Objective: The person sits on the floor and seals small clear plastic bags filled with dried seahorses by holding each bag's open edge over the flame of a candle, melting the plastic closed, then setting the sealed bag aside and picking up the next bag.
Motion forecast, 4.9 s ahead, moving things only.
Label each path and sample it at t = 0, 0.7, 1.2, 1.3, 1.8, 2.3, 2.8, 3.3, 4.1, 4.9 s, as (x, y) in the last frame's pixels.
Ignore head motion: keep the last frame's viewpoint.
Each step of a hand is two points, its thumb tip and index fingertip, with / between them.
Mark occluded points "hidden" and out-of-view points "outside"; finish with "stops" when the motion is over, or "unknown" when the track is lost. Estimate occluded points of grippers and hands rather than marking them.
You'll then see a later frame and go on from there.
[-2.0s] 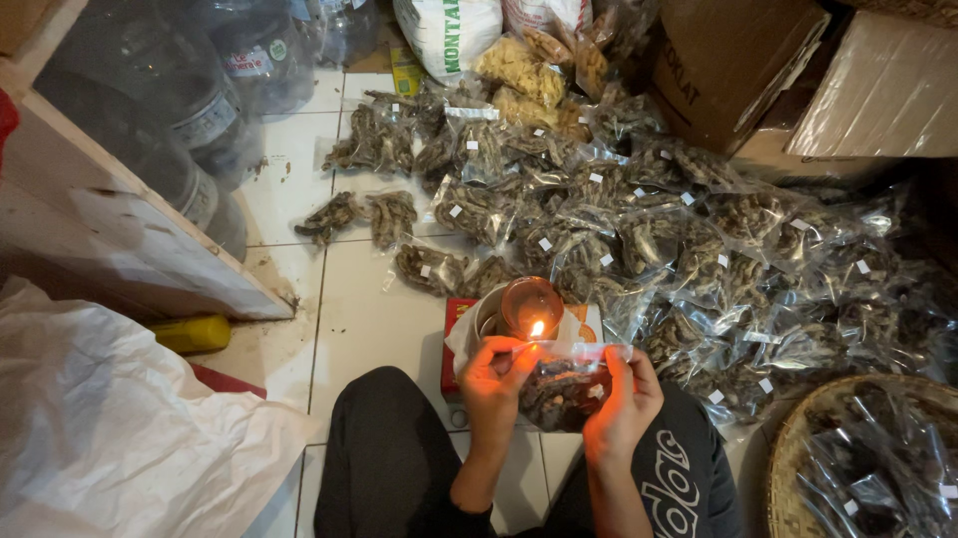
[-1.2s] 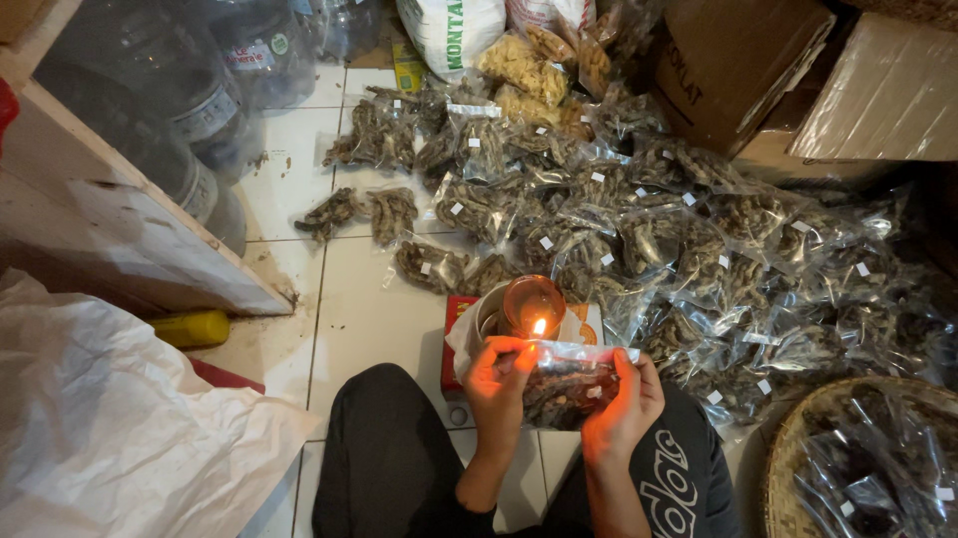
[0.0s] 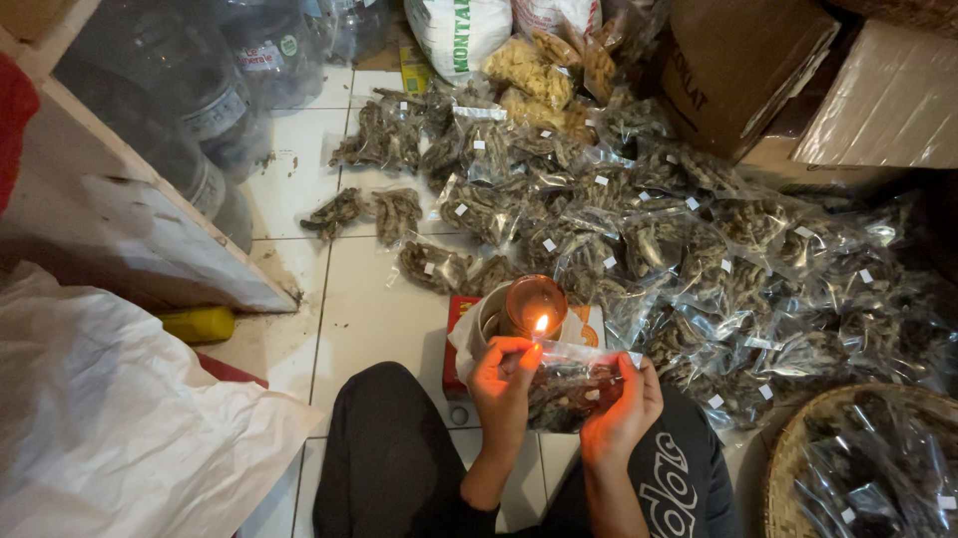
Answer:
clear plastic bag of dried seahorses: (572, 387) (561, 412) (643, 436) (672, 377) hidden hidden hidden hidden hidden hidden
clear plastic bag of dried seahorses: hidden hidden hidden hidden hidden hidden (785, 453) (596, 469) (572, 461) (558, 455)
left hand: (535, 352)/(531, 351) (547, 387)/(541, 381) (513, 394)/(508, 398) (507, 391)/(507, 400) (487, 383)/(491, 391) (493, 381)/(494, 391) (622, 482)/(609, 408) (597, 512)/(605, 457) (568, 437)/(557, 419) (518, 399)/(536, 383)
right hand: (630, 360)/(626, 361) (581, 384)/(584, 376) (690, 404)/(688, 407) (726, 351)/(722, 356) (826, 409)/(845, 410) (818, 445)/(837, 450) (849, 475)/(843, 461) (720, 405)/(657, 373) (585, 416)/(577, 404) (603, 378)/(592, 368)

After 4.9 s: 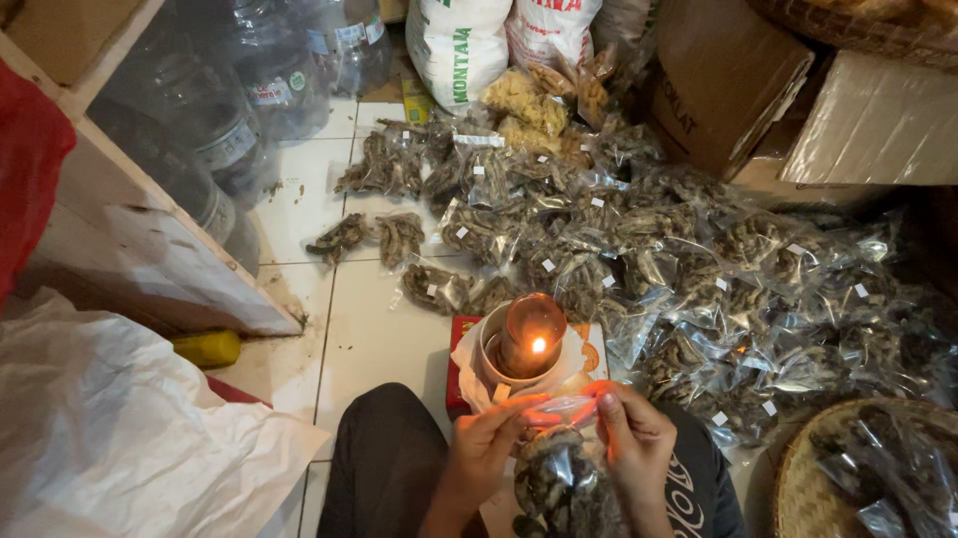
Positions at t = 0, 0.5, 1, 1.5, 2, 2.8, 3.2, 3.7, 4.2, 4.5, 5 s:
clear plastic bag of dried seahorses: (563, 475) (559, 482) (558, 457) (559, 455) (548, 433) (546, 428) (542, 425) (533, 426) (526, 426) stops
left hand: (522, 418)/(540, 402) (503, 422)/(530, 424) (528, 401)/(500, 395) (537, 394)/(534, 389) (532, 380)/(524, 371) (531, 369)/(525, 368) (529, 371)/(524, 367) (520, 376)/(514, 372) (512, 378)/(506, 375) (507, 380)/(500, 377) (500, 384)/(495, 383)
right hand: (606, 396)/(595, 387) (611, 426)/(593, 421) (608, 414)/(583, 405) (613, 402)/(586, 391) (557, 375)/(559, 368) (560, 372)/(562, 368) (553, 368)/(561, 365) (550, 367)/(557, 367) stops

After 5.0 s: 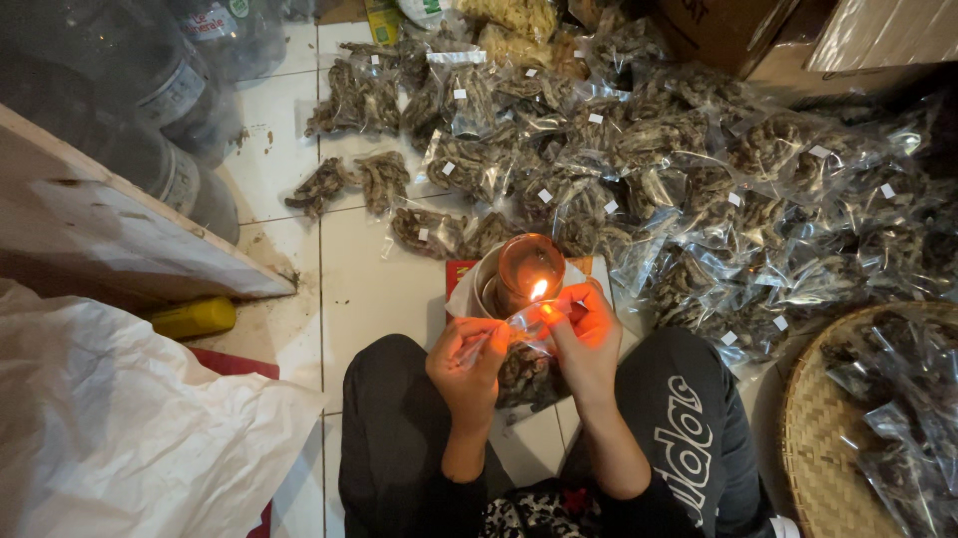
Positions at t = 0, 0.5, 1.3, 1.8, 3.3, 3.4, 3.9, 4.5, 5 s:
clear plastic bag of dried seahorses: (525, 366) (523, 364) (518, 364) (518, 366) (550, 374) (550, 376) (560, 375) (564, 362) (567, 362)
left hand: (502, 328)/(496, 328) (498, 332)/(491, 331) (488, 337)/(481, 335) (486, 339)/(481, 338) (531, 351)/(521, 347) (533, 344)/(523, 342) (531, 326)/(524, 323) (528, 313)/(523, 308) (525, 309)/(522, 307)
right hand: (547, 308)/(554, 307) (547, 310)/(553, 308) (548, 309)/(546, 307) (546, 311)/(546, 311) (608, 336)/(606, 323) (604, 334)/(600, 320) (594, 317)/(589, 318) (600, 301)/(597, 302) (608, 298)/(604, 304)

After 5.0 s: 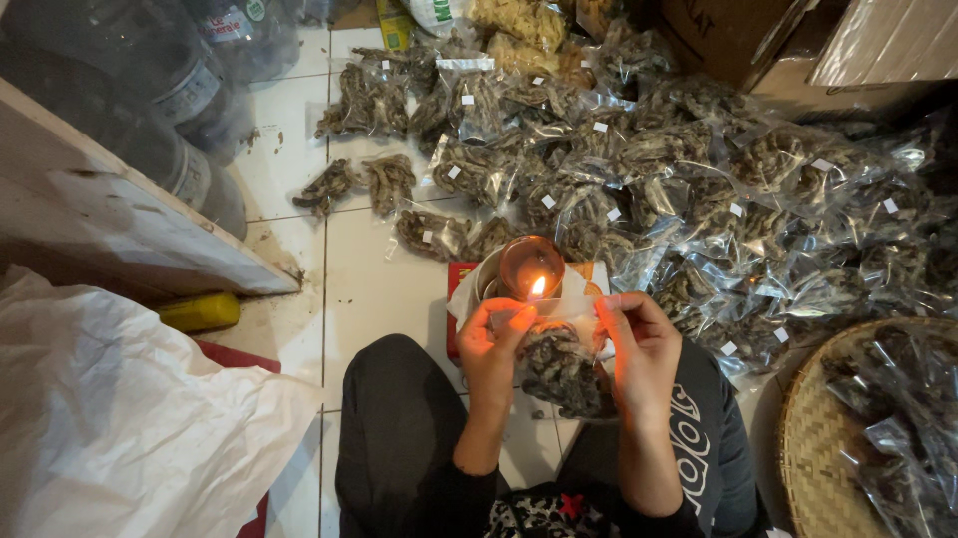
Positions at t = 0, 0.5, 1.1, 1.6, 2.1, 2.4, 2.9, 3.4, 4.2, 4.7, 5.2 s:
clear plastic bag of dried seahorses: (566, 366) (571, 367) (572, 364) (572, 362) (573, 361) (573, 362) (572, 362) (578, 374) (588, 427) (804, 153) (793, 143)
left hand: (526, 312)/(523, 310) (529, 315)/(524, 310) (528, 315)/(523, 309) (529, 316)/(525, 310) (530, 316)/(525, 311) (529, 318)/(527, 314) (531, 318)/(529, 313) (544, 342)/(541, 335) (552, 386)/(549, 373) (551, 370)/(544, 362) (559, 375)/(556, 369)
right hand: (608, 304)/(604, 309) (620, 305)/(616, 308) (627, 306)/(624, 307) (638, 311)/(636, 312) (645, 316)/(646, 317) (648, 319)/(648, 319) (648, 320)/(645, 322) (612, 328)/(633, 307) (652, 422)/(646, 416) (921, 256)/(920, 252) (868, 425)/(884, 411)

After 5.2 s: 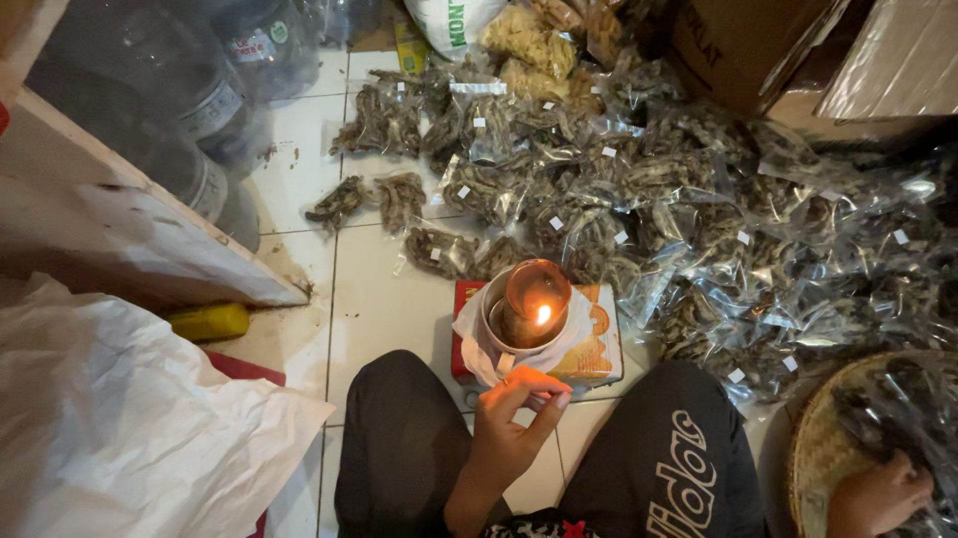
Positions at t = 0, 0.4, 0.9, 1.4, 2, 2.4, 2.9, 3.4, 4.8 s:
clear plastic bag of dried seahorses: (889, 418) (888, 409) (852, 385) (616, 430) (584, 434) (584, 440) (585, 448) (577, 440) (570, 447)
left hand: (564, 397)/(560, 390) (565, 397)/(562, 391) (602, 413)/(599, 399) (646, 475)/(604, 368) (603, 454)/(591, 399) (593, 449)/(596, 390) (600, 430)/(592, 389) (580, 419)/(571, 408) (532, 419)/(541, 398)
right hand: (881, 459)/(898, 444) (859, 451)/(893, 435) (887, 417)/(900, 409) (639, 415)/(631, 409) (603, 434)/(604, 408) (607, 427)/(600, 395) (610, 408)/(596, 383) (603, 410)/(593, 406) (626, 405)/(616, 395)

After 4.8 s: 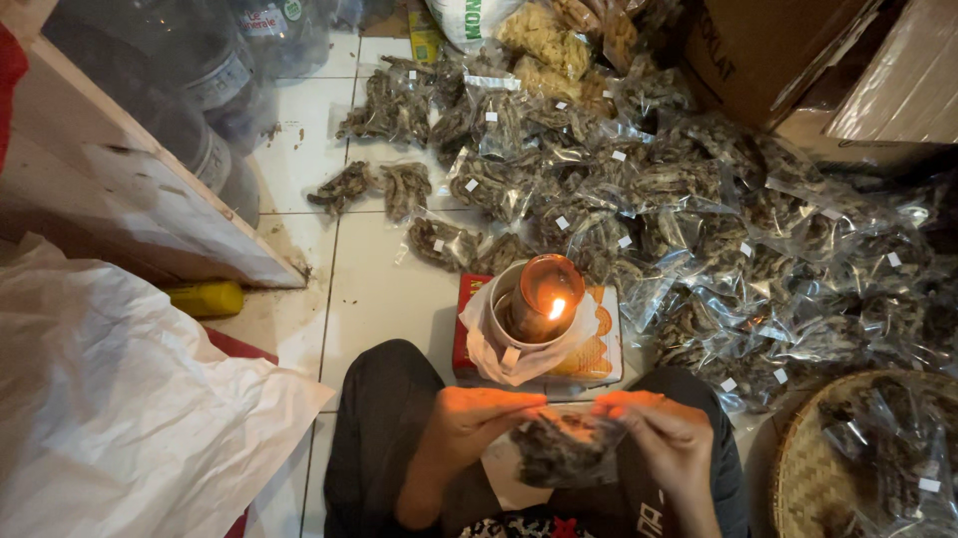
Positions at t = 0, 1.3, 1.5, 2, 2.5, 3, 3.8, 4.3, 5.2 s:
clear plastic bag of dried seahorses: (563, 445) (558, 426) (556, 419) (551, 404) (555, 396) (554, 396) (551, 397) (547, 397) (539, 393)
left hand: (527, 415)/(537, 396) (543, 370)/(539, 367) (540, 364)/(538, 358) (545, 344)/(543, 342) (546, 334)/(545, 329) (545, 332)/(545, 328) (537, 333)/(540, 328) (529, 336)/(531, 333) (518, 340)/(517, 337)
right hand: (620, 407)/(611, 397) (626, 382)/(603, 372) (621, 365)/(595, 358) (572, 338)/(570, 330) (571, 329)/(578, 328) (571, 330)/(575, 325) stops

